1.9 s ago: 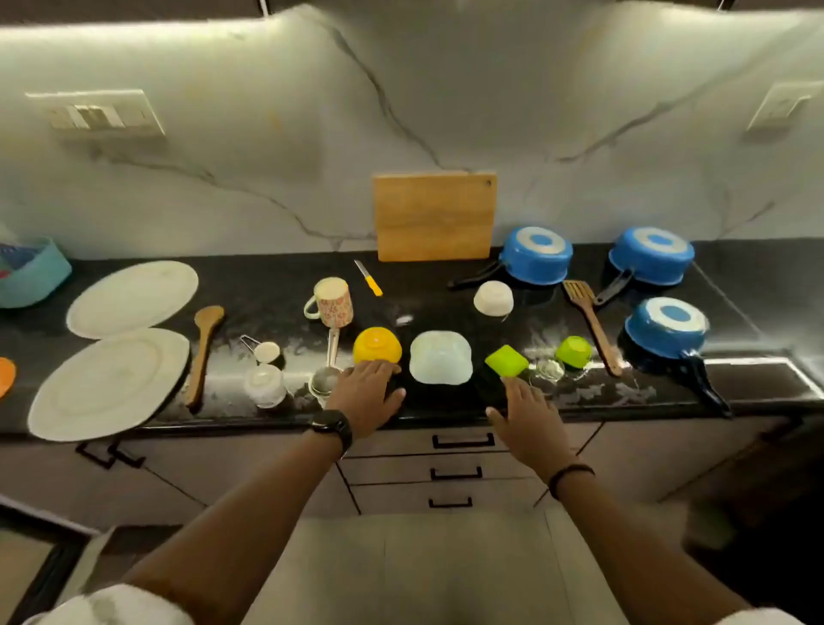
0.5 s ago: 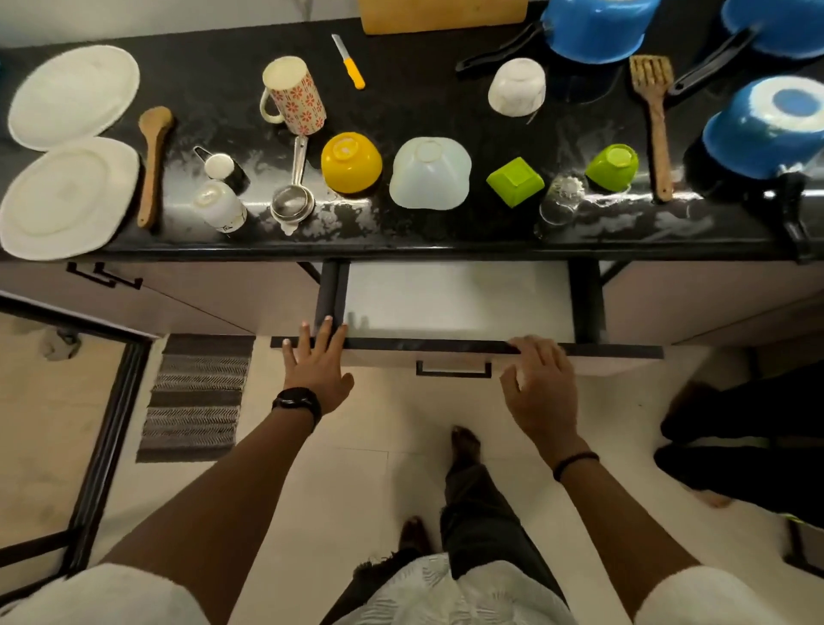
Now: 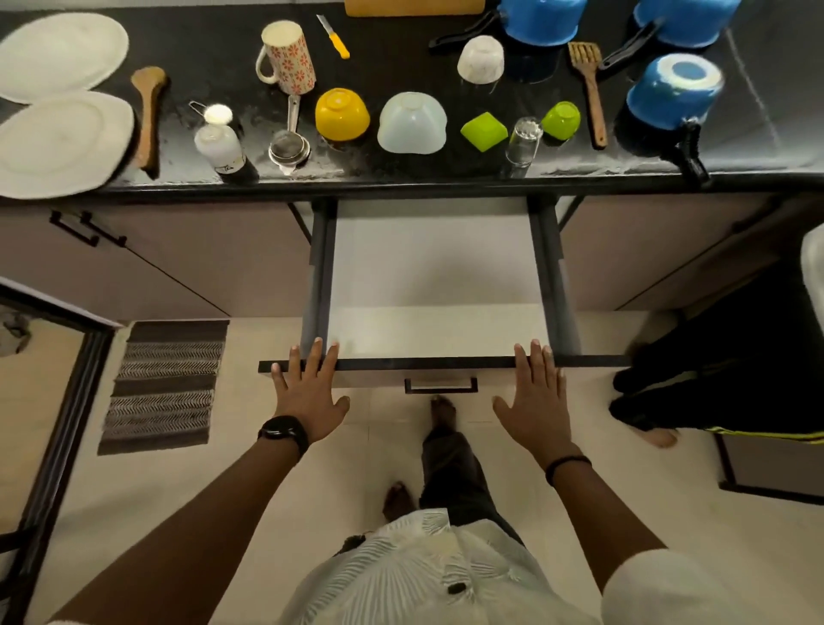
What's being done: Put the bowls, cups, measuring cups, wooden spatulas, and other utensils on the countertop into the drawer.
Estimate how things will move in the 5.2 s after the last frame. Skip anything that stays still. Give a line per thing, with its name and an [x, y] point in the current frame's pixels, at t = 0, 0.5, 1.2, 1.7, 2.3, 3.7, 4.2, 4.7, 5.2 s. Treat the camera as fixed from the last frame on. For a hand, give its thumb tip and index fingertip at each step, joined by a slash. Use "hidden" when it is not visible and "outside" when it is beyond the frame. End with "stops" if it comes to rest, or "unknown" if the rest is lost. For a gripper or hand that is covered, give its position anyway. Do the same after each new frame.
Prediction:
top drawer with black handle: [438, 296] [436, 323] stops
pale blue bowl: [412, 122] [412, 122] [412, 122] [412, 122] [419, 130] [454, 242] [449, 241] [444, 239] [439, 237]
green square bowl: [484, 131] [484, 131] [484, 131] [484, 131] [472, 124] [505, 238] stops
small green rounded bowl: [560, 121] [560, 121] [560, 121] [560, 121] [560, 121] [560, 121] [560, 121] [547, 130] [510, 273]
small clear glass: [523, 142] [523, 142] [523, 142] [523, 142] [523, 142] [523, 142] [523, 142] [489, 158] [443, 285]
left hand: [347, 399]/[331, 344] [343, 454]/[326, 398] [373, 357]/[344, 315] [410, 175]/[400, 115] [414, 153]/[434, 97] [450, 271]/[458, 216] [532, 161]/[506, 124] [510, 166]/[490, 144] [456, 295]/[446, 271]
right hand: [496, 400]/[523, 350] [500, 458]/[527, 404] [487, 357]/[512, 322] [474, 179]/[495, 145] [471, 136]/[472, 127] [494, 238]/[516, 225] [549, 136]/[572, 115] [532, 141]/[561, 118] [508, 286]/[518, 266]

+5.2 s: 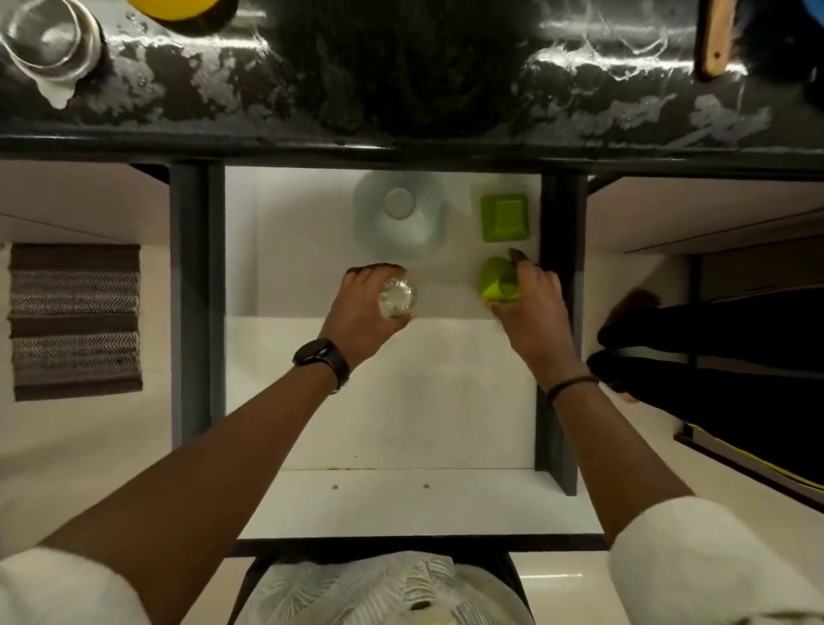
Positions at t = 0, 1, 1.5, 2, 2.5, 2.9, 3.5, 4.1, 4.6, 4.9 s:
yellow bowl: [174, 6] [174, 6] outside [313, 258] [329, 278] [327, 296] [332, 280] stops
steel tea strainer: [49, 36] [49, 36] outside [208, 291] [257, 249] [255, 259] [245, 254] stops
left hand: [414, 317]/[402, 275] [168, 92]/[97, 43] [55, 19]/outside [252, 311]/[190, 287] [282, 265]/[230, 247] [279, 273]/[221, 250] [214, 198]/[210, 187] outside outside outside
right hand: [494, 303]/[513, 270] [243, 93]/outside [128, 16]/outside [288, 317]/[343, 227] [330, 318]/[330, 244] [337, 329]/[324, 267] [291, 215]/[305, 143] outside outside [375, 45]/outside

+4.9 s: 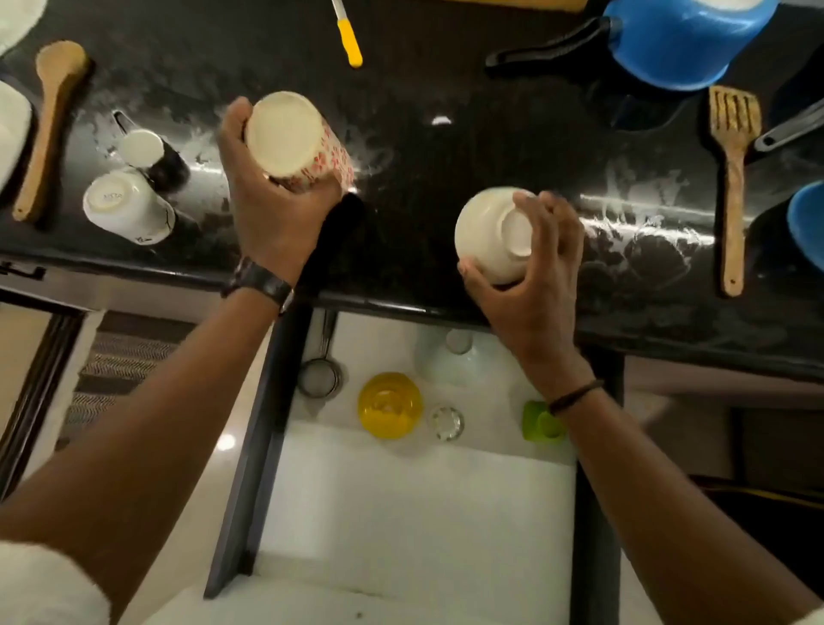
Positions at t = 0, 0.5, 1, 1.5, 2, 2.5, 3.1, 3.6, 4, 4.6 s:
floral patterned mug: [296, 144] [386, 480] [458, 506] [464, 499] stops
small white bowl: [498, 235] [517, 496] [526, 506] [533, 508] [541, 510] stops
white teacup: [129, 206] [129, 206] [129, 206] [129, 206] [129, 206] [122, 210] [232, 370] [365, 515] [360, 520] [341, 588]
steel measuring cup with wire handle: [147, 153] [147, 153] [147, 153] [147, 153] [147, 153] [147, 153] [136, 169] [299, 509] [307, 502] [287, 536]
left hand: [330, 180]/[250, 120] [419, 531]/[372, 451] [456, 549]/[459, 478] [435, 501]/[420, 449] [147, 344]/[116, 313] [72, 192]/[62, 168] [165, 209]/[145, 163] [297, 534]/[316, 488] [318, 520]/[321, 468] [377, 447]/[382, 400]
right hand: [469, 266]/[524, 206] [494, 533]/[537, 474] [513, 540]/[543, 485] [482, 478]/[514, 431] [210, 366]/[239, 297] [104, 249]/[136, 179] [225, 402]/[277, 356] [347, 537]/[383, 496] [335, 531]/[380, 471] [501, 469]/[569, 433]

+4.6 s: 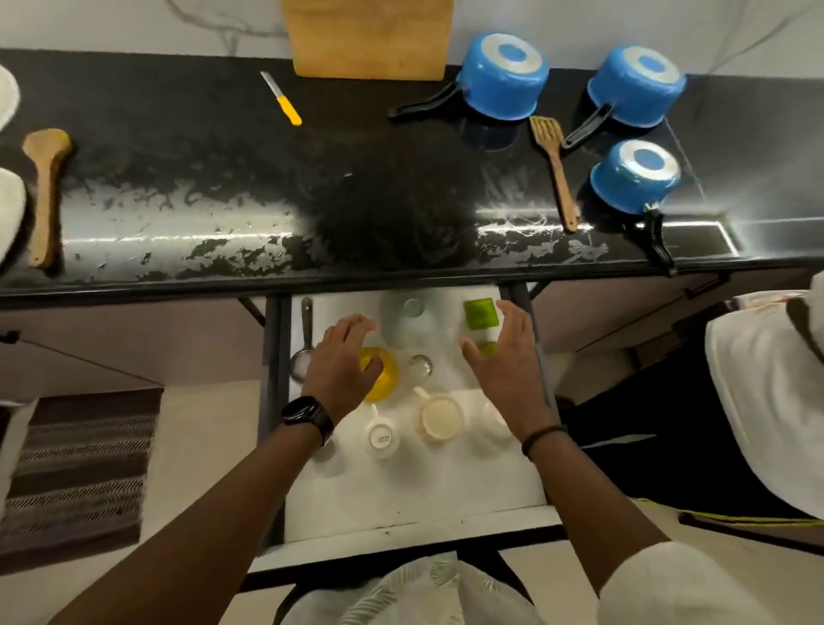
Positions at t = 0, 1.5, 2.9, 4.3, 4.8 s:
slotted wooden spatula: [558, 167] [214, 309] outside [353, 479] [403, 463]
wooden spoon: [45, 193] [45, 193] [40, 183] [468, 484] [472, 488]
left hand: [377, 362]/[373, 328] [258, 351]/[262, 341] outside [332, 485]/[325, 498] [361, 480]/[364, 467]
right hand: [463, 342]/[497, 307] [282, 398]/[269, 400] [19, 243]/[45, 243] [442, 481]/[434, 486] unknown

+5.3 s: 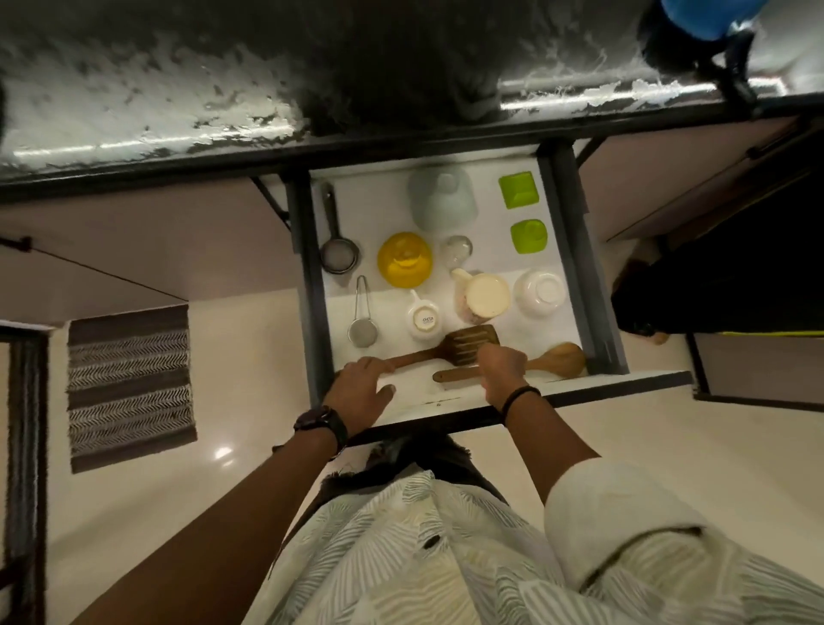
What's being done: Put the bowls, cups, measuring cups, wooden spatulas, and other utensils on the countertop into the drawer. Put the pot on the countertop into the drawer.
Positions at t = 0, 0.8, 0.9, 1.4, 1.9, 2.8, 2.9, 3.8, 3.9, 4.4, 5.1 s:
top drawer with black handle: [444, 290] [444, 290] [443, 287] [442, 259] [435, 225] [428, 190] [429, 175] stops
middle drawer with black handle: hidden hidden hidden hidden hidden hidden hidden [411, 227] [411, 226] [423, 241] [432, 289]
slotted wooden spatula: [431, 353] [427, 376] [427, 376] [427, 376] [427, 376] hidden hidden hidden hidden hidden hidden
wooden spoon: [518, 366] [520, 386] [520, 386] [520, 386] [520, 386] hidden hidden hidden hidden hidden hidden
left hand: [389, 389]/[392, 372] [359, 462]/[332, 428] [363, 457]/[329, 423] [386, 381]/[323, 356] [331, 231]/[338, 248] [304, 136]/[320, 157] [304, 136]/[321, 148] [418, 252]/[406, 219] [419, 249]/[408, 219] [421, 277]/[413, 259] [435, 393]/[378, 363]
right hand: [481, 353]/[496, 349] [526, 425]/[575, 396] [525, 427]/[574, 394] [523, 371]/[564, 315] [538, 225]/[595, 216] [536, 91]/[526, 126] [537, 90]/[524, 127] [430, 239]/[423, 217] [430, 240]/[425, 218] [464, 271]/[459, 254] [513, 377]/[518, 336]

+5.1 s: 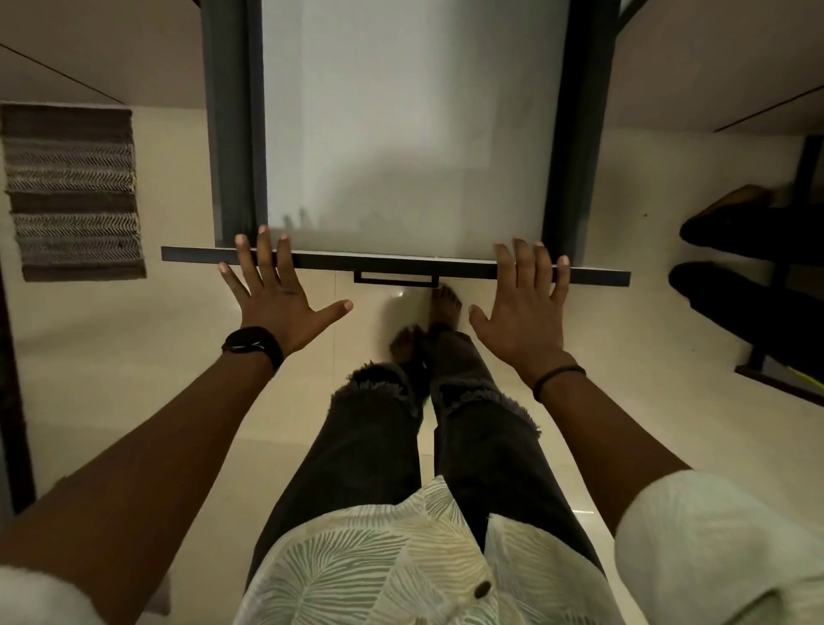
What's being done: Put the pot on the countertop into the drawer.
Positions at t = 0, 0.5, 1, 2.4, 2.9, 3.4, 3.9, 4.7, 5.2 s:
middle drawer with black handle: [409, 148] [404, 160] [412, 186] stops
small blue saucepan: outside outside outside outside outside hidden outside [546, 89] hidden
large blue saucepan: hidden hidden hidden hidden hidden hidden outside [361, 66] [394, 76]
left hand: [350, 302]/[281, 238] [336, 352]/[285, 287] [306, 335]/[207, 218] unknown
right hand: [474, 307]/[502, 249] [467, 352]/[497, 296] [543, 329]/[657, 201] outside outside outside outside [531, 178]/[545, 192] unknown

